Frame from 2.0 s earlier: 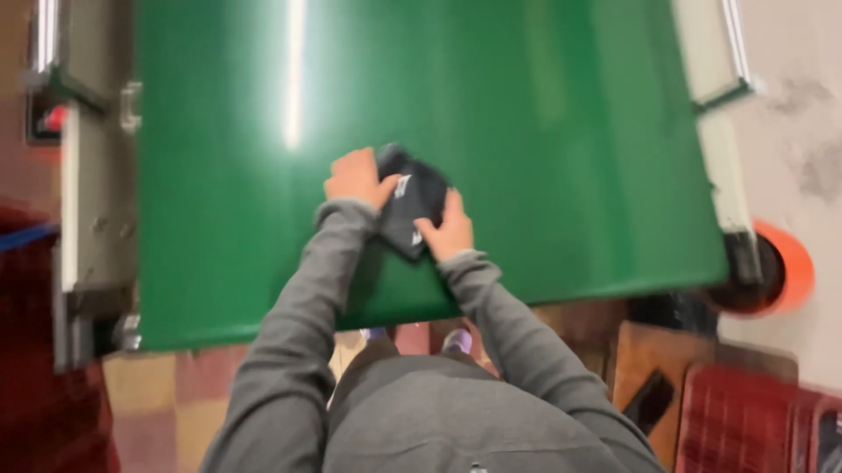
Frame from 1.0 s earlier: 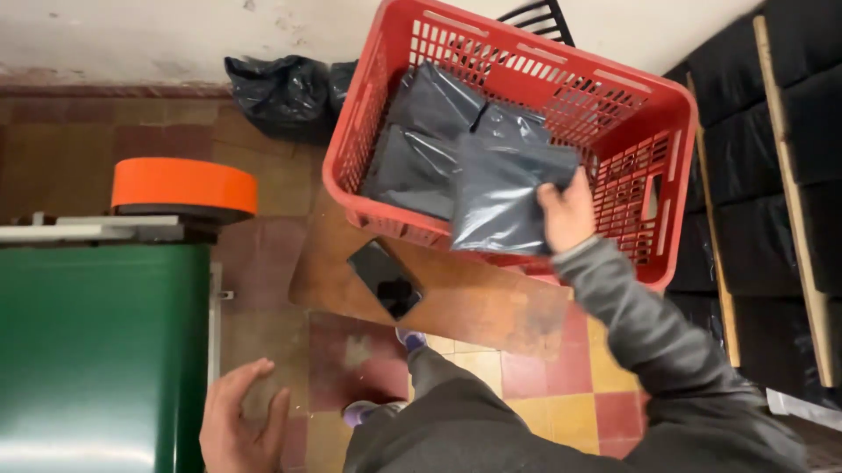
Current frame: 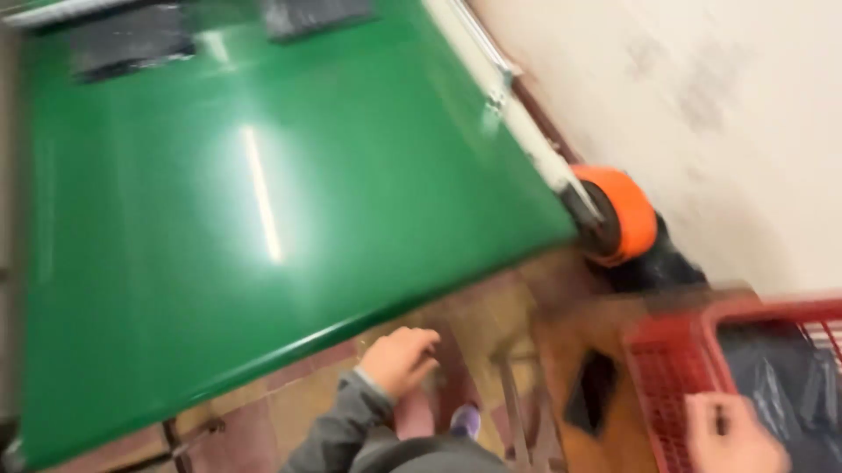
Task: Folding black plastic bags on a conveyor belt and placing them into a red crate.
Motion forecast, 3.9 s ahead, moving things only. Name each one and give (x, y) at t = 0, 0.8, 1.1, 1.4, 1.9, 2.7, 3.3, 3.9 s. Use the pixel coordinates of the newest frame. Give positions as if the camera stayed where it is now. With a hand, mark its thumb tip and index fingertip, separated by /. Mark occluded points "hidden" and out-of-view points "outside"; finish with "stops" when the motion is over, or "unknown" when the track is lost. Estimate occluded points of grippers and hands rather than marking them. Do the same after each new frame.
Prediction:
black plastic bag: (132, 39) (132, 39) (97, 252) (100, 249) (112, 280) (216, 229) (170, 245) (196, 255)
left hand: (431, 355)/(432, 332) (176, 347)/(163, 340) (214, 354)/(183, 309) (211, 366)/(185, 327) (131, 408)/(126, 391) (165, 210)/(154, 212) (110, 254)/(168, 252) (193, 299)/(170, 254)
right hand: (692, 399)/(708, 408) (255, 396)/(239, 372) (233, 368)/(215, 323) (240, 334)/(224, 307) (295, 342)/(288, 332) (254, 186)/(252, 166) (252, 260)/(240, 255) (240, 251)/(250, 220)

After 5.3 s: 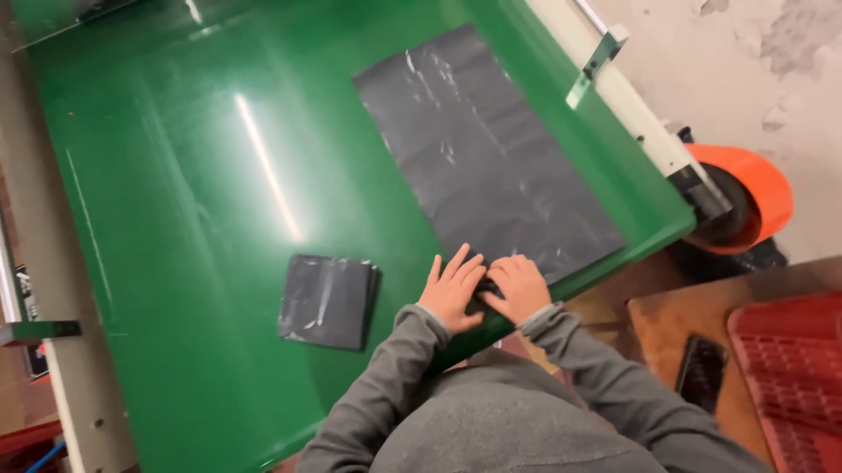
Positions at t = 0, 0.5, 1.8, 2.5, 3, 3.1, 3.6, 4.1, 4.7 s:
black plastic bag: (328, 302) (328, 302) (328, 302) (328, 302) (328, 302) (328, 302) (328, 302) (354, 322) (344, 309)
black plastic bag: (482, 160) (477, 163) (459, 187) (470, 205) (503, 209) (517, 215) (537, 199) (371, 262) (348, 278)
left hand: (479, 316)/(481, 269) (496, 321)/(495, 269) (390, 160)/(374, 163) (408, 207)/(396, 204) (500, 258)/(495, 249) (497, 228)/(500, 229) (508, 179)/(492, 170) (315, 286)/(297, 282) (313, 280)/(293, 274)
right hand: (483, 295)/(487, 272) (511, 283)/(505, 269) (466, 117)/(465, 99) (537, 201)/(528, 192) (501, 267)/(483, 248) (521, 264)/(502, 256) (553, 206)/(545, 208) (381, 286)/(379, 257) (342, 310)/(352, 249)

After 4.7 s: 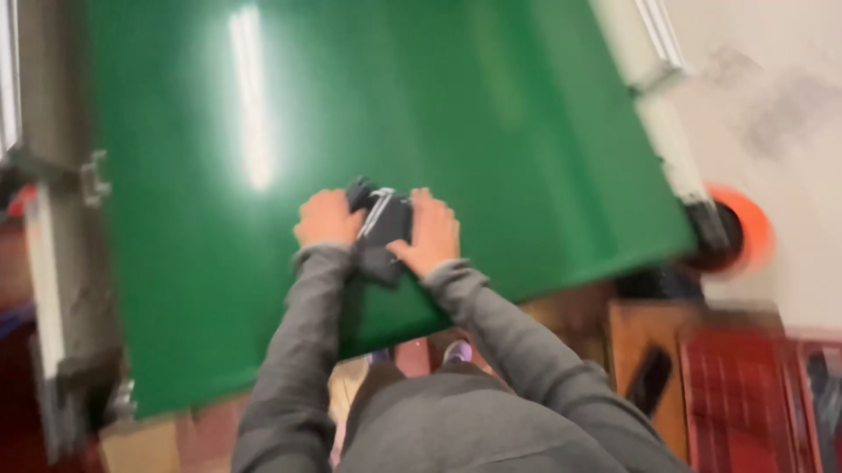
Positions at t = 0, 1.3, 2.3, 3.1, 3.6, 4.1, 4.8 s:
black plastic bag: (376, 252) (681, 456) hidden hidden hidden hidden hidden
black plastic bag: (383, 226) (716, 462) hidden hidden hidden hidden hidden
black plastic bag: hidden hidden (306, 136) (258, 196) (343, 209) (356, 173) (333, 193)
left hand: (364, 213)/(344, 203) (523, 369)/(525, 345) (437, 367)/(425, 346) (333, 313)/(301, 273) (291, 244)/(288, 234) (269, 137)/(258, 136) (225, 191)/(280, 186)
right hand: (391, 246)/(419, 190) outside (487, 387)/(480, 357) (359, 278)/(358, 274) (435, 224)/(428, 213) (377, 129)/(377, 105) (395, 194)/(388, 184)

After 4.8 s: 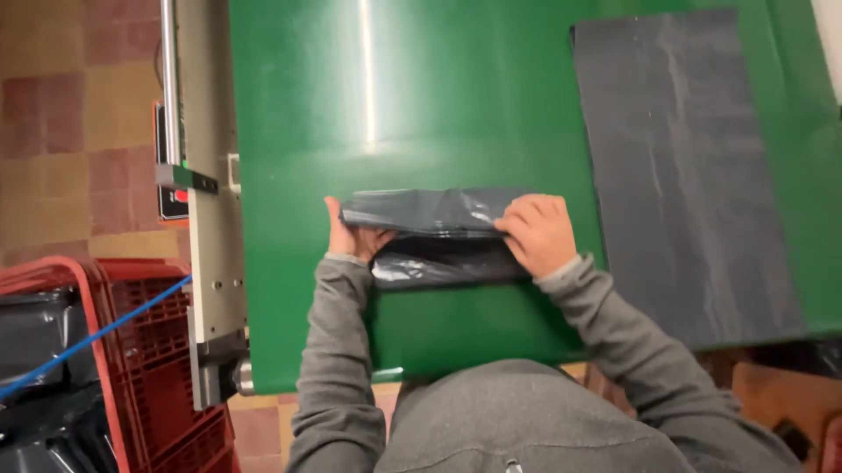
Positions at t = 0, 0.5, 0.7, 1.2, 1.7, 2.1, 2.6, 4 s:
black plastic bag: (441, 234) (445, 261) (463, 278) (485, 256) (505, 256) stops
black plastic bag: (687, 177) (687, 177) (687, 177) (687, 177) (722, 198) (717, 184) (673, 203) (673, 226)
left hand: (326, 198)/(379, 191) (383, 297)/(384, 290) (431, 336)/(428, 328) (452, 235)/(434, 236) (592, 348)/(611, 299) (622, 310)/(640, 296) (586, 169)/(590, 160) (609, 277)/(614, 258)
right hand: (507, 235)/(501, 225) (481, 293)/(470, 267) (440, 333)/(425, 306) (507, 262)/(494, 258) (632, 345)/(660, 309) (727, 340)/(748, 299) (785, 159)/(791, 145) (711, 259)/(705, 233)

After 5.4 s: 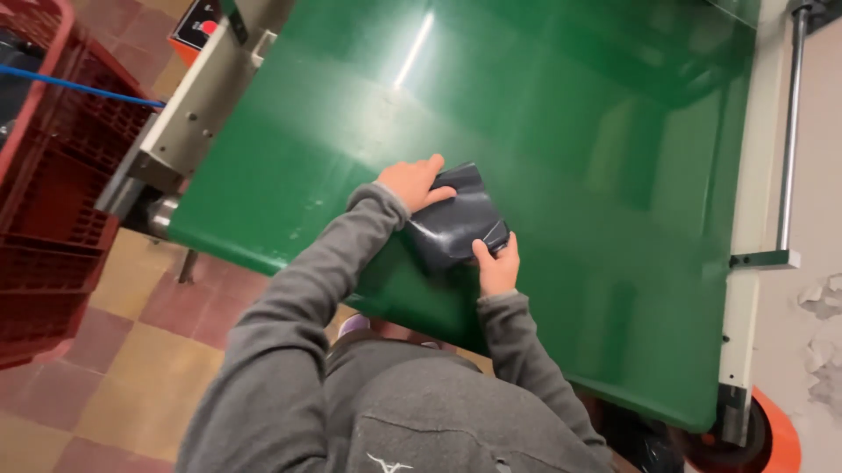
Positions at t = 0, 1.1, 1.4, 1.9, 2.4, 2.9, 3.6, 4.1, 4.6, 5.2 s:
black plastic bag: (441, 239) (561, 437) outside outside outside hidden hidden hidden hidden hidden
black plastic bag: (460, 217) (574, 447) outside outside outside hidden hidden hidden hidden hidden
black plastic bag: hidden hidden hidden hidden hidden (597, 10) (597, 10) (392, 137) (384, 136) (449, 173)
left hand: (453, 192)/(434, 168) (576, 425)/(610, 435) outside outside outside outside/(472, 456) (383, 272)/(379, 256) (378, 251)/(371, 194) (341, 269)/(345, 228) (403, 118)/(406, 104)
right hand: (478, 240)/(493, 227) (583, 461)/(604, 440) outside outside outside outside (382, 349)/(404, 320) (392, 294)/(421, 246) (418, 270)/(410, 251) (515, 196)/(519, 186)

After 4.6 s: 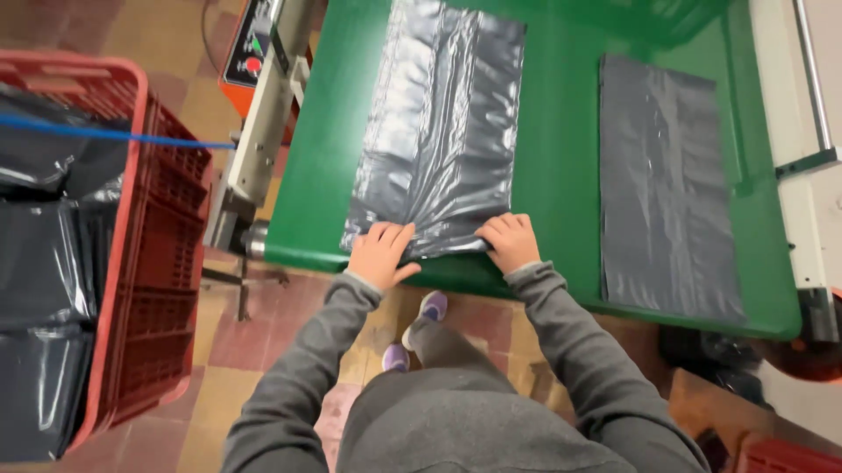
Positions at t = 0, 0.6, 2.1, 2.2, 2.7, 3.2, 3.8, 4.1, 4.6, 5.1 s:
black plastic bag: (441, 129) (502, 151) (499, 161) (496, 177) (496, 198) (513, 188) stops
black plastic bag: (666, 187) (666, 187) (666, 187) (666, 187) (666, 187) (717, 183) (708, 192) (688, 193) (652, 193) (686, 202)
left hand: (417, 267)/(414, 227) (444, 111)/(443, 98) (421, 195)/(423, 184) (423, 208)/(418, 206) (468, 182)/(450, 178) (595, 310)/(632, 272) (637, 293)/(631, 290) (601, 150)/(595, 154) (601, 143)/(586, 122) (561, 170)/(580, 181)
right hand: (489, 251)/(478, 235) (561, 161)/(562, 151) (475, 209)/(473, 181) (455, 224)/(454, 197) (502, 219)/(495, 218) (620, 301)/(648, 269) (718, 336)/(708, 319) (738, 186)/(739, 178) (659, 156)/(665, 141) (712, 247)/(713, 237)

